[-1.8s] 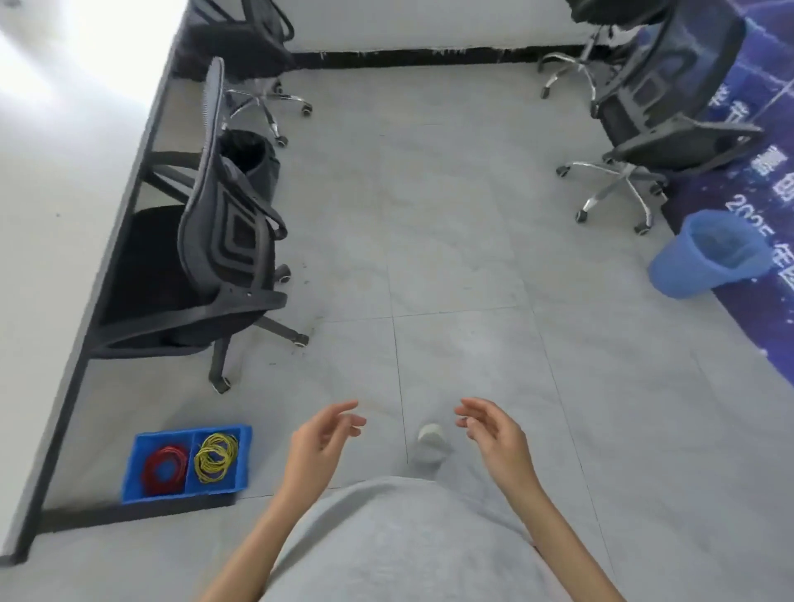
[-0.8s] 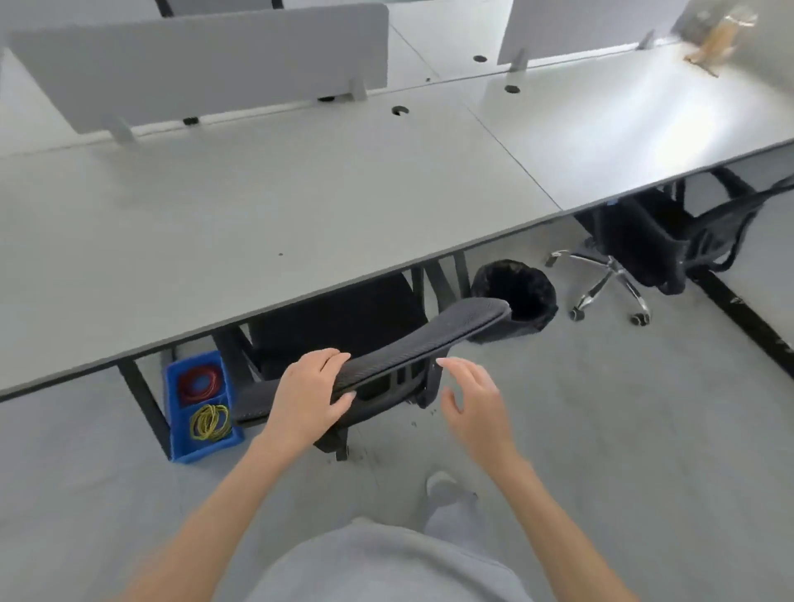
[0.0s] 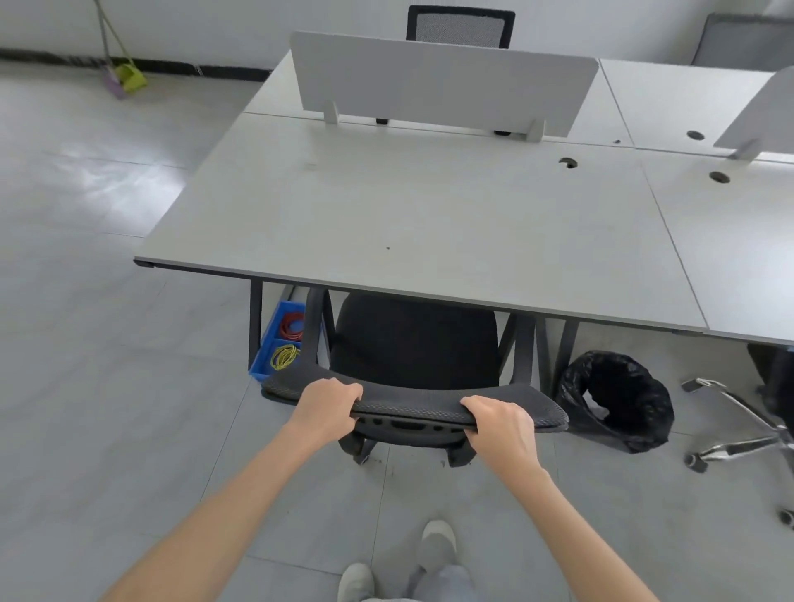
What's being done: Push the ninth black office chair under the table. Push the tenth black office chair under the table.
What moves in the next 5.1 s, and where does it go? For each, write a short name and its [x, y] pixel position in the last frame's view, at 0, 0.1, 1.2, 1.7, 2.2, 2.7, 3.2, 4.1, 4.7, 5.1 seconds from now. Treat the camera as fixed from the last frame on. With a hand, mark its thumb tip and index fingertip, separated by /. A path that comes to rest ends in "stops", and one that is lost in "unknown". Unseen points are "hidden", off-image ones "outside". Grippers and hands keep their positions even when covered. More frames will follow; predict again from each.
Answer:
black mesh office chair with black base: [416, 372] [413, 379] [434, 376] [426, 392] [406, 398] [397, 367] [416, 355] [496, 349] stops
left hand: [355, 405]/[357, 396] [343, 421]/[347, 408] [343, 372]/[357, 367] [354, 492]/[363, 468] [307, 448]/[309, 436] [328, 362]/[333, 353] [360, 310]/[366, 300] [384, 305]/[399, 293] [681, 479]/[701, 492] outside
right hand: [473, 448]/[467, 424] [466, 481]/[460, 454] [472, 417]/[465, 397] [525, 473]/[504, 441] [437, 512]/[436, 485] [444, 384]/[442, 386] [465, 324]/[461, 317] [483, 332]/[492, 311] outside outside

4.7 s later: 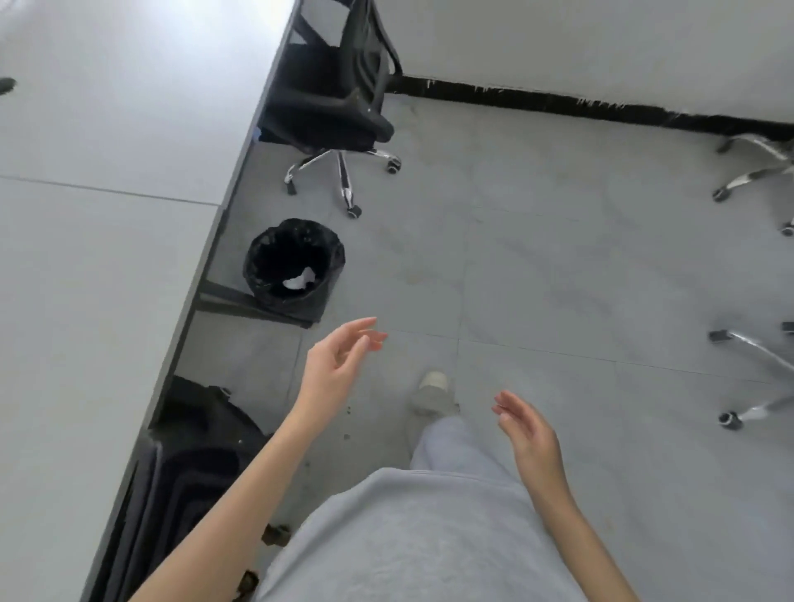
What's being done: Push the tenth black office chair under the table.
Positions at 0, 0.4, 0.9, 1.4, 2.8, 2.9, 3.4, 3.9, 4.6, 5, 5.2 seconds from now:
black mesh office chair with chrome base: [333, 93] [333, 93] [333, 93] [333, 93] [336, 71] [334, 81] [345, 90] [380, 105] [337, 107] [333, 91] [331, 85]
left hand: [368, 338]/[379, 324] [428, 224]/[437, 215] [545, 10]/outside outside outside outside outside outside outside outside outside
right hand: [498, 417]/[495, 392] [560, 178]/[558, 158] [607, 82]/[607, 65] outside outside outside outside outside outside outside outside

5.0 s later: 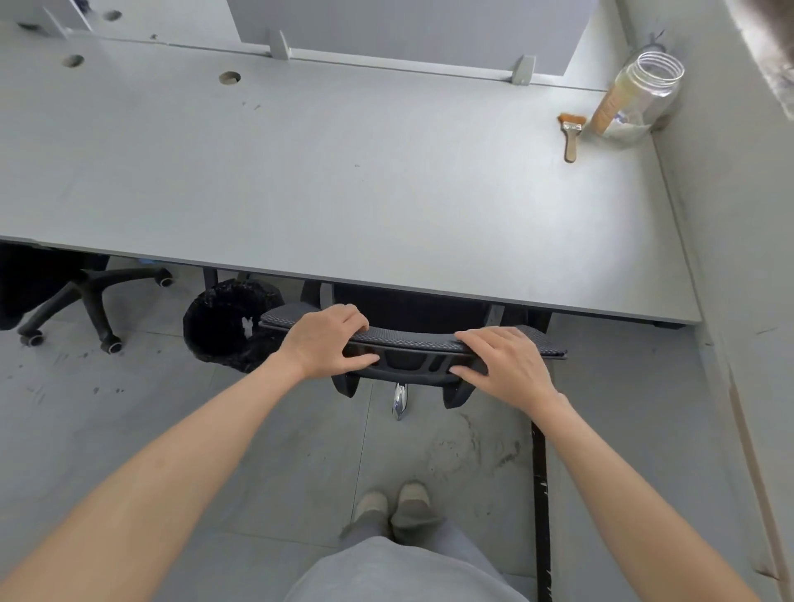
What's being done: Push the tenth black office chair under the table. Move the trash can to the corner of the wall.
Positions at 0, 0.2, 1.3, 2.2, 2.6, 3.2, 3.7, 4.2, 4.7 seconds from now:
black mesh office chair with chrome base: [407, 341] [413, 338] [433, 310] stops
trash can with black liner: [232, 324] [232, 324] [232, 324] [232, 324] [232, 324] [232, 324] [230, 328] [216, 362] [121, 434]
left hand: [376, 353]/[361, 333] [360, 326]/[365, 318] [273, 476]/[280, 456] [44, 391]/[63, 378] [20, 351]/[40, 344] [71, 340]/[87, 339] [183, 329]/[189, 321] [174, 356]/[181, 348] [80, 391]/[102, 374]
right hand: [457, 362]/[462, 339] [489, 337]/[486, 324] [416, 448]/[406, 421] [187, 395]/[184, 377] [137, 368]/[138, 353] [156, 384]/[167, 380] [230, 356]/[235, 361] [211, 398]/[215, 397] [80, 508]/[87, 502]

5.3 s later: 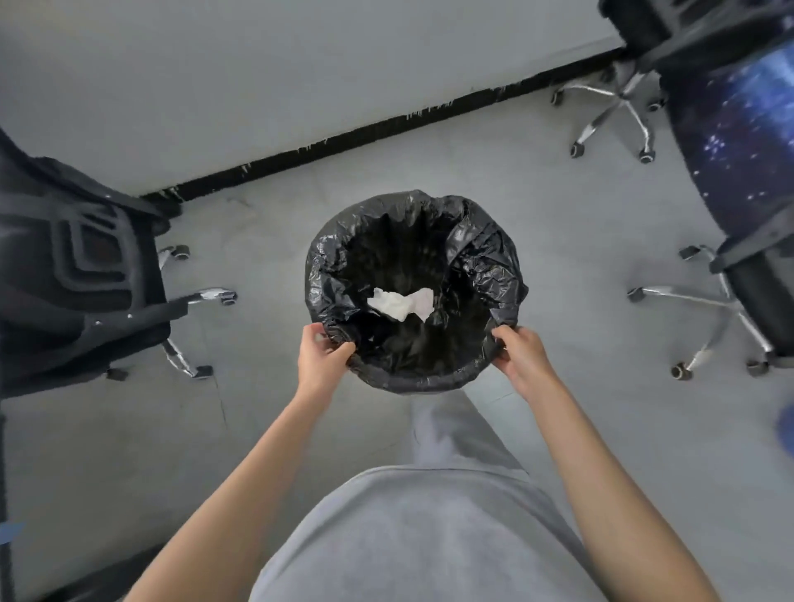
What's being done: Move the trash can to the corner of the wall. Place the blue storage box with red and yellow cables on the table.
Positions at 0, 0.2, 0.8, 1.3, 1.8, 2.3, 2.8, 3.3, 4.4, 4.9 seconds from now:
trash can with black liner: [414, 292] [467, 231] [547, 46] outside [566, 47] [548, 85] [562, 56] [562, 56] hidden hidden
left hand: [349, 348]/[335, 331] [401, 264]/[391, 249] [493, 59]/[486, 46] outside [537, 45]/[528, 41] [518, 85]/[512, 82] [543, 36]/[542, 41] outside [781, 131]/[777, 147] outside
right hand: [493, 335]/[488, 332] [534, 274]/[531, 267] [602, 81]/[595, 81] [631, 24]/[624, 30] [592, 80]/[589, 85] [568, 109]/[568, 114] [592, 61]/[591, 62] outside [656, 175]/[682, 174] outside

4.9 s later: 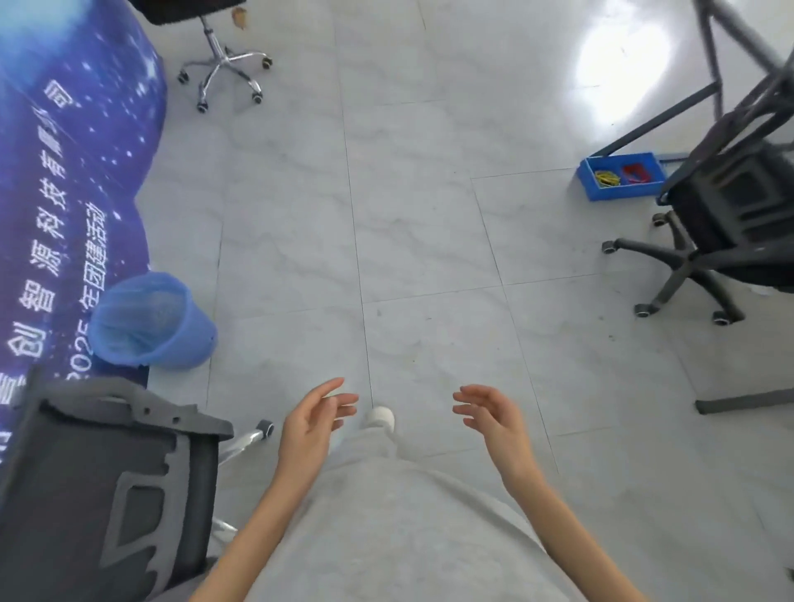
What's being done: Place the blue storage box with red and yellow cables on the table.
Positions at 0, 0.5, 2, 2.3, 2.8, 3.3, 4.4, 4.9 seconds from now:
blue storage box with red and yellow cables: [622, 176] [622, 176] [622, 176] [622, 176] [622, 176] [622, 176] [583, 198] [571, 208]
left hand: [333, 398]/[348, 383] [402, 150]/[415, 143] outside outside [617, 47]/[617, 57] [597, 144]/[599, 150] [557, 180]/[558, 188] [572, 177]/[574, 180]
right hand: [472, 412]/[459, 395] [502, 210]/[494, 194] outside outside [603, 71]/[609, 68] [580, 167]/[583, 164] [558, 192]/[554, 196] [550, 203]/[547, 207]

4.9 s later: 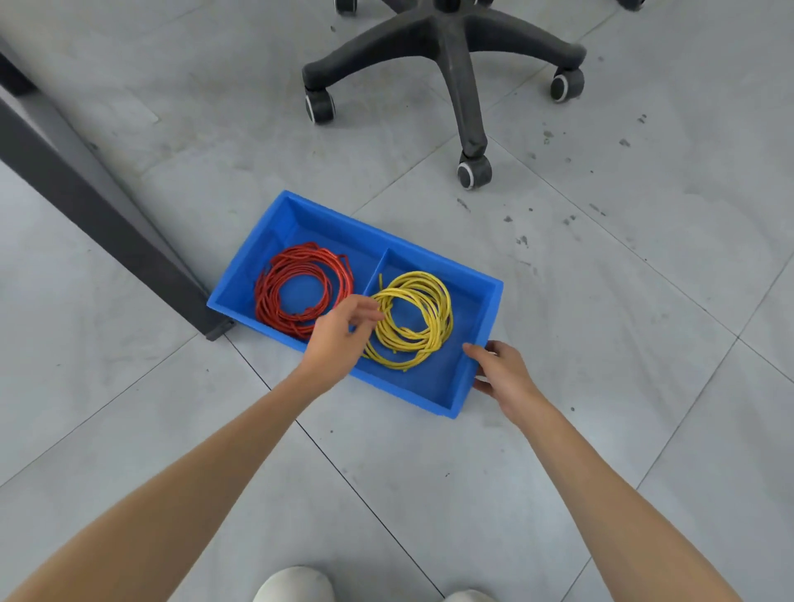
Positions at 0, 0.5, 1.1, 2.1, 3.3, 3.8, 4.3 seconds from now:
blue storage box with red and yellow cables: [357, 303] [404, 311] [436, 338] hidden hidden hidden hidden
left hand: [365, 321]/[379, 310] [287, 323]/[279, 323] [296, 322]/[285, 324] unknown
right hand: [465, 345]/[466, 348] [518, 302]/[522, 314] [577, 353]/[582, 372] unknown

